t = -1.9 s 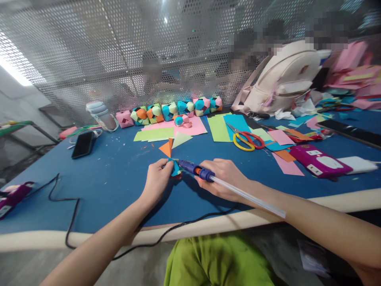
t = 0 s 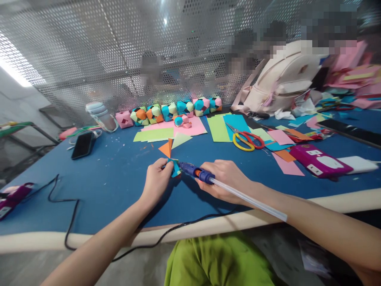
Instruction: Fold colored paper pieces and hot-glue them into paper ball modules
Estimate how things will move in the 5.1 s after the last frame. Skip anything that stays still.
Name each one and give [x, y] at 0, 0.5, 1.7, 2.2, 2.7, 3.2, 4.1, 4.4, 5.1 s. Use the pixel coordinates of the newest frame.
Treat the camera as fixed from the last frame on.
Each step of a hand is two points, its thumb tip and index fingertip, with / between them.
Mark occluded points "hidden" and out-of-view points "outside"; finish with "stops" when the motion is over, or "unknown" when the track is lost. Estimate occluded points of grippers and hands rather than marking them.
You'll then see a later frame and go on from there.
blue hot glue gun: [198, 172] [197, 173] [206, 158] stops
teal and green paper module: [175, 169] [175, 168] [187, 177] [192, 185] [189, 179] [190, 185] [169, 160] [163, 148] [167, 132]
left hand: [172, 164]/[172, 174] [173, 164]/[174, 172] [183, 167]/[185, 170] [190, 175]/[195, 178] [186, 170]/[189, 171] [189, 176]/[192, 179] [169, 154]/[166, 154] [165, 142]/[164, 143] [168, 125]/[168, 127]
right hand: [198, 180]/[202, 176] [199, 180]/[202, 177] [200, 169]/[201, 178] [195, 175]/[199, 182] [196, 169]/[197, 177] [195, 176]/[197, 183] [203, 189]/[203, 192] [236, 180]/[242, 185] [231, 160]/[229, 162]

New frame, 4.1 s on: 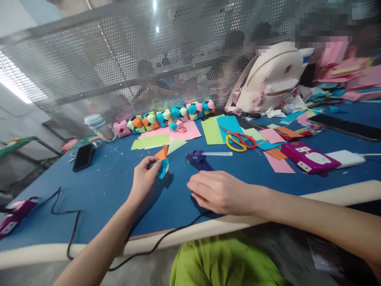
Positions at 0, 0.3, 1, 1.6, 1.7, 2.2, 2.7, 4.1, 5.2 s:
teal and green paper module: [163, 168] [157, 155] [162, 139] [170, 139] [170, 139] [172, 140] hidden [183, 159] [248, 178]
pink and orange paper module: [182, 130] [182, 130] [182, 130] [182, 130] [182, 130] [182, 130] [181, 128] [238, 149] [260, 194]
left hand: [163, 161]/[161, 161] [160, 150]/[159, 150] [163, 132]/[163, 134] [163, 145]/[161, 148] [155, 146]/[153, 148] [171, 138]/[170, 135] unknown
right hand: [193, 194]/[195, 196] [227, 182]/[233, 187] [224, 162]/[223, 164] [225, 162]/[224, 165] [226, 163]/[226, 166] [224, 149]/[224, 151] [180, 130]/[179, 125] [246, 143]/[243, 142] [268, 181]/[260, 181]

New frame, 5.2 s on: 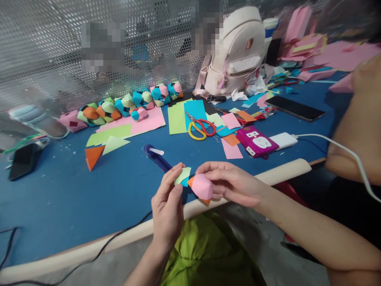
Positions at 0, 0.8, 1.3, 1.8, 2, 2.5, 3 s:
teal and green paper module: [183, 177] [183, 173] [183, 173] [185, 176] [187, 177] [179, 128] [146, 120]
pink and orange paper module: [201, 188] [196, 182] [195, 182] [197, 180] [201, 181] [189, 132] [151, 122]
left hand: [181, 183]/[182, 170] [183, 187]/[186, 170] [184, 187]/[189, 170] [188, 186]/[183, 172] [191, 189]/[187, 173] [197, 208]/[205, 196] [150, 239]/[158, 225]
right hand: [204, 177]/[199, 176] [199, 172]/[196, 173] [198, 173]/[196, 172] [203, 179]/[194, 167] [202, 189]/[192, 172] [185, 134]/[185, 126] [150, 119]/[151, 114]

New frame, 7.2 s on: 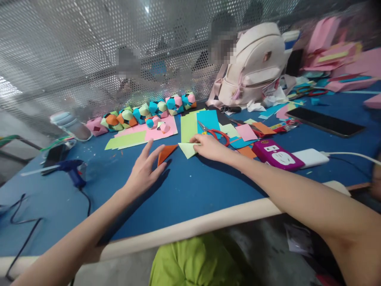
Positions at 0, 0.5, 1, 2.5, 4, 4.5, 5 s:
orange folded paper: [166, 153] [166, 154] [166, 154] [175, 143] [182, 161] [183, 166] [183, 171]
left hand: [165, 164]/[165, 147] [83, 213]/[93, 198] [91, 213]/[104, 200] [163, 156]/[167, 154] [176, 164]/[175, 155] [177, 169]/[178, 165] [169, 169]/[172, 170]
right hand: [196, 147]/[190, 144] [190, 153]/[189, 147] [195, 150]/[190, 148] [185, 136]/[184, 147] [187, 161]/[184, 156] [187, 161]/[188, 162] [193, 164]/[192, 166]

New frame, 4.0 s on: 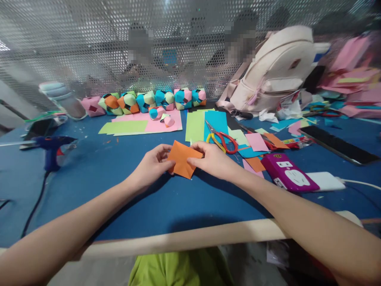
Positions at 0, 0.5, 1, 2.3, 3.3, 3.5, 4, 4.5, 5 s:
orange folded paper: [184, 160] [184, 166] [183, 171] [179, 174] stops
left hand: [179, 163]/[178, 153] [179, 169]/[180, 164] [168, 166]/[171, 168] [167, 168]/[165, 171] [167, 168]/[166, 170] [167, 168]/[166, 170] [167, 166]/[166, 169] [175, 168]/[182, 170] [174, 176]/[171, 179]
right hand: [190, 161]/[188, 155] [190, 162]/[192, 162] [196, 166]/[194, 168] [188, 176]/[187, 180] [192, 180]/[193, 185] [192, 180]/[193, 185] [191, 181]/[190, 185] [192, 184]/[188, 185] [195, 185]/[192, 185]

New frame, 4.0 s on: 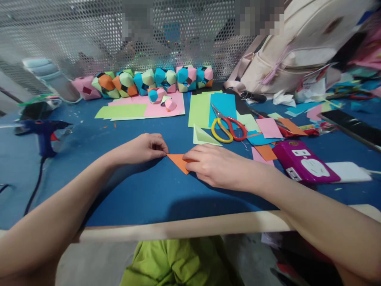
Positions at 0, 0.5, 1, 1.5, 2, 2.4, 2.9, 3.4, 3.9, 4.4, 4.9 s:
orange folded paper: [180, 162] [182, 163] [183, 163] [185, 167] [191, 162] [191, 164] [186, 161] [182, 158] [182, 150] [186, 155] [192, 159]
left hand: [167, 153]/[166, 157] [176, 155]/[184, 158] [174, 164]/[171, 167] [186, 166]/[181, 168] [184, 166]/[179, 170] [186, 167]/[182, 169] [179, 159]/[169, 159] [173, 149]/[176, 141] [176, 149]/[174, 131] [181, 153]/[179, 131] [176, 159]/[186, 141]
right hand: [193, 169]/[192, 173] [194, 172]/[190, 173] [197, 173]/[194, 174] [193, 173]/[187, 170] [213, 162]/[218, 169] [202, 163]/[197, 163] [212, 154]/[216, 161] [193, 150]/[190, 155] [192, 149]/[194, 148] [197, 150]/[193, 152] [208, 152]/[203, 154]

